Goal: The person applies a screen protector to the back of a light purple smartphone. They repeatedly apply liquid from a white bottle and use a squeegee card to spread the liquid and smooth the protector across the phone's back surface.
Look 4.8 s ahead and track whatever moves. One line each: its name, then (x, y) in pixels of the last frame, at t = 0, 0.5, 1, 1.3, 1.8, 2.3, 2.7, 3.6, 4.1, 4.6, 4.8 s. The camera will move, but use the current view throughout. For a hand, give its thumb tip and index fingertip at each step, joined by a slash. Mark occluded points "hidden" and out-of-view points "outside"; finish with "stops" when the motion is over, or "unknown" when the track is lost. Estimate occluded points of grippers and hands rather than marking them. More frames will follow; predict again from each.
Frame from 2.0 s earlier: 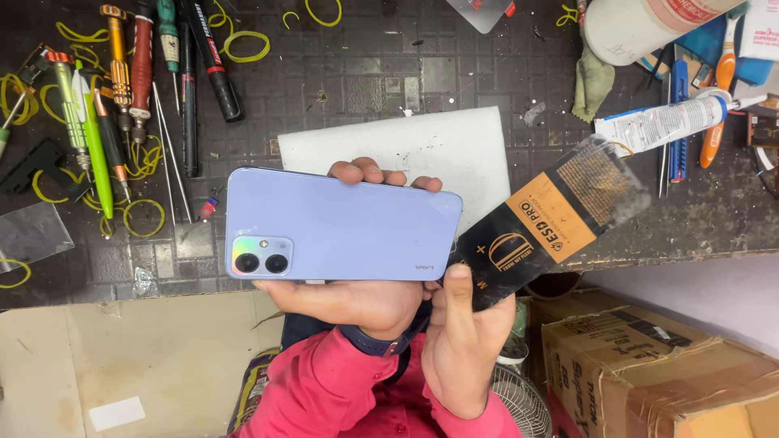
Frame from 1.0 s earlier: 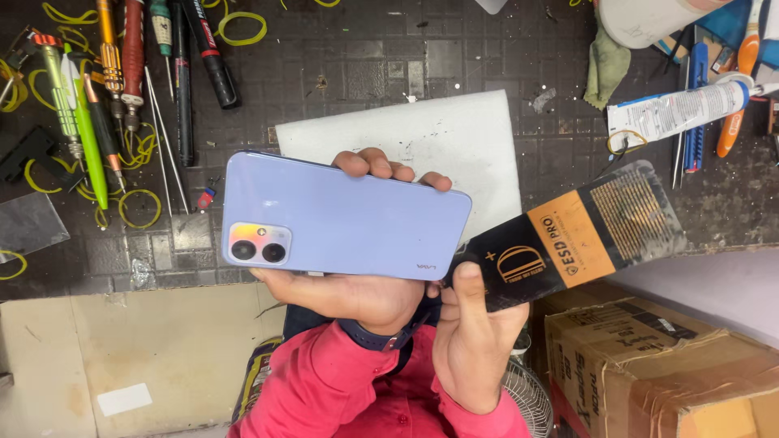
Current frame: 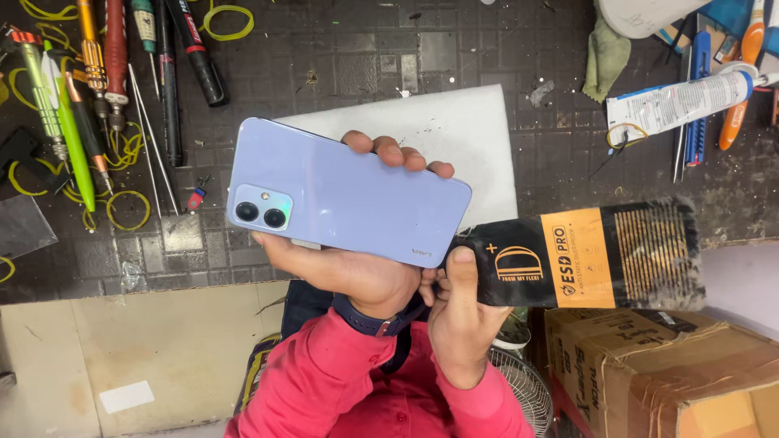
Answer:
black and orange plastic card: (575, 258) (580, 276) (585, 269) (579, 258) (573, 272) (571, 270) (554, 258) (537, 224) (534, 222) (535, 223) (518, 229)
white plastic bottle: (645, 10) (645, 10) (645, 10) (645, 10) (645, 10) (645, 10) (645, 10) outside outside (701, 136) (687, 183)
left hand: (257, 219)/(364, 162) (261, 221)/(371, 163) (262, 215)/(376, 165) (258, 213)/(366, 142) (258, 214)/(365, 142) (260, 211)/(362, 139) (260, 202)/(355, 150) (258, 202)/(355, 134) (260, 204)/(356, 137) stops
right hand: (462, 253)/(450, 259) (469, 253)/(453, 260) (475, 248)/(454, 262) (464, 249)/(448, 259) (462, 261)/(460, 255) (458, 258)/(451, 257) (541, 288)/(498, 238) outside outside (659, 176)/(703, 160) (652, 208)/(622, 205)

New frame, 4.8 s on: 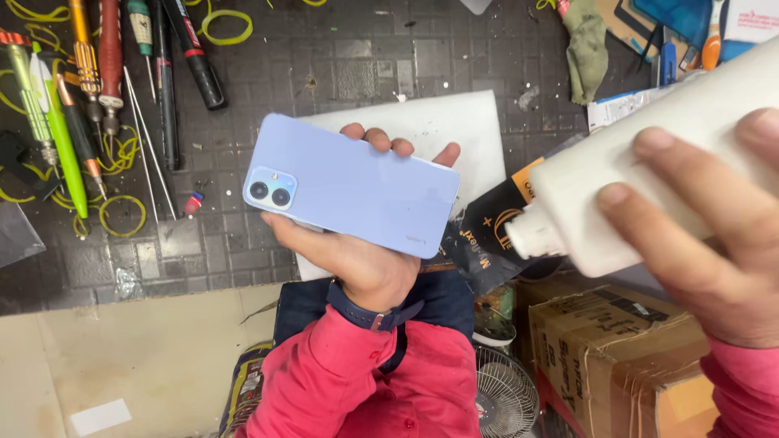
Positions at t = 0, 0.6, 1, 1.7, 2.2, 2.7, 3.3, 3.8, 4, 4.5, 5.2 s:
black and orange plastic card: (509, 219) (477, 265) (477, 264) (481, 262) (478, 265) (477, 268) (473, 269) (476, 270) (473, 252) (531, 208) (535, 199)
white plastic bottle: (663, 164) (612, 161) (606, 159) (611, 158) (608, 167) (601, 167) (596, 167) (600, 169) (620, 175) (720, 51) (609, 36)
right hand: (630, 196)/(605, 191) (575, 202)/(529, 209) (573, 195)/(528, 208) (599, 202)/(546, 208) (563, 237)/(528, 234) (563, 239)/(527, 234) (574, 230)/(515, 236) (559, 227)/(524, 236) (593, 228)/(582, 237) (638, 101)/(667, 61) (738, 126)/(726, 117)

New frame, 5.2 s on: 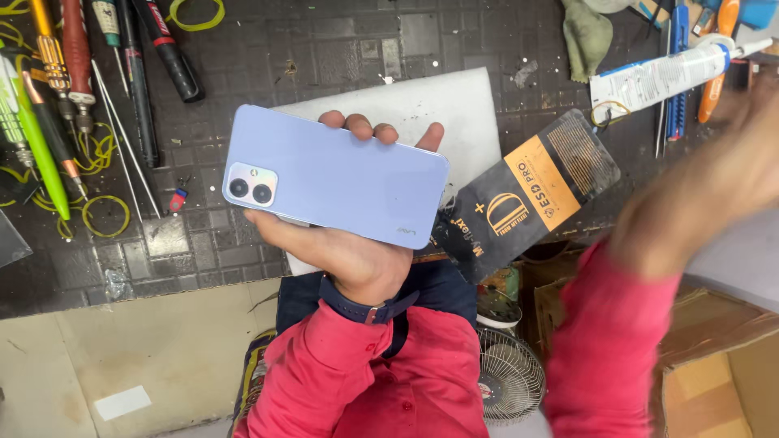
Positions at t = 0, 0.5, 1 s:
light purple smartphone: (335, 176) (339, 184) (342, 193)
black and orange plastic card: (531, 193) (534, 198) (583, 218)
left hand: (241, 198)/(338, 130) (246, 202)/(342, 137) (245, 222)/(346, 151)
right hand: (756, 105)/(743, 94) (486, 245)/(475, 228) (477, 233)/(473, 239)

